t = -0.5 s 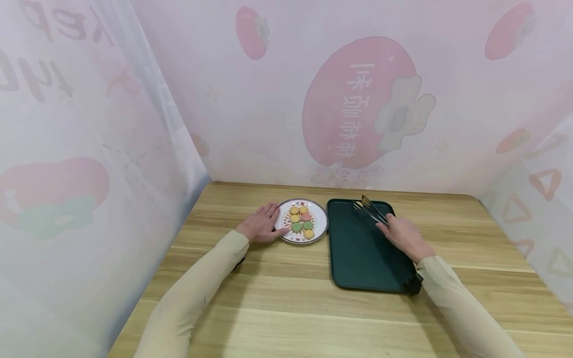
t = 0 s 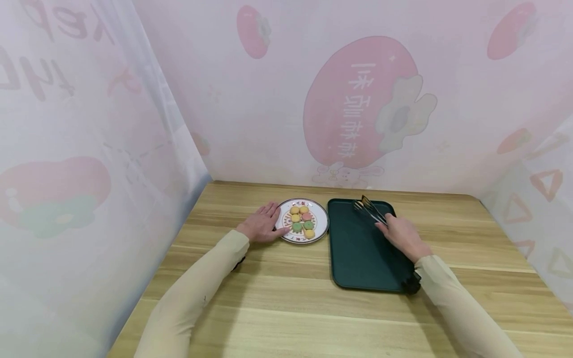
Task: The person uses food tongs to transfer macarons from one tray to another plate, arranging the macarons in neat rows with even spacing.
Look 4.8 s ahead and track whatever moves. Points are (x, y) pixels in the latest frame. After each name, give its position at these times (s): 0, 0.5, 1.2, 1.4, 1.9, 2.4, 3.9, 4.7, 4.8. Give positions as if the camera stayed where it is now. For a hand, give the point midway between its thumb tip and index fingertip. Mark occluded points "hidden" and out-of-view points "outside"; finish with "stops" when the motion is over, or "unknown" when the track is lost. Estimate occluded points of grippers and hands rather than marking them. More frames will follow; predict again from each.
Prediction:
metal food tongs: (372, 211) (371, 209) (366, 211) (362, 212) (348, 216) (336, 224) (314, 239) (318, 235) (321, 234)
yellow macaron: (365, 201) (363, 201) (354, 200) (349, 202) (334, 208) (321, 215) (298, 234) stops
right hand: (374, 225) (373, 224) (368, 225) (364, 226) (354, 231) (345, 239) (324, 250) (330, 248) (332, 247)

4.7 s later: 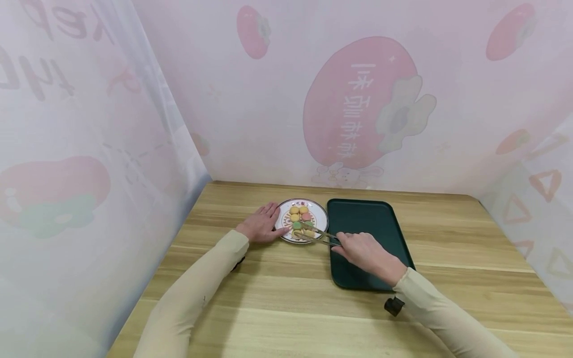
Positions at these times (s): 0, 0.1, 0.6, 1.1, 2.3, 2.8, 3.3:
metal food tongs: (318, 235) (320, 234) (335, 224) (357, 215) (402, 214) (416, 218) (420, 223)
right hand: (330, 248) (331, 247) (344, 239) (363, 230) (405, 231) (419, 236) (423, 241)

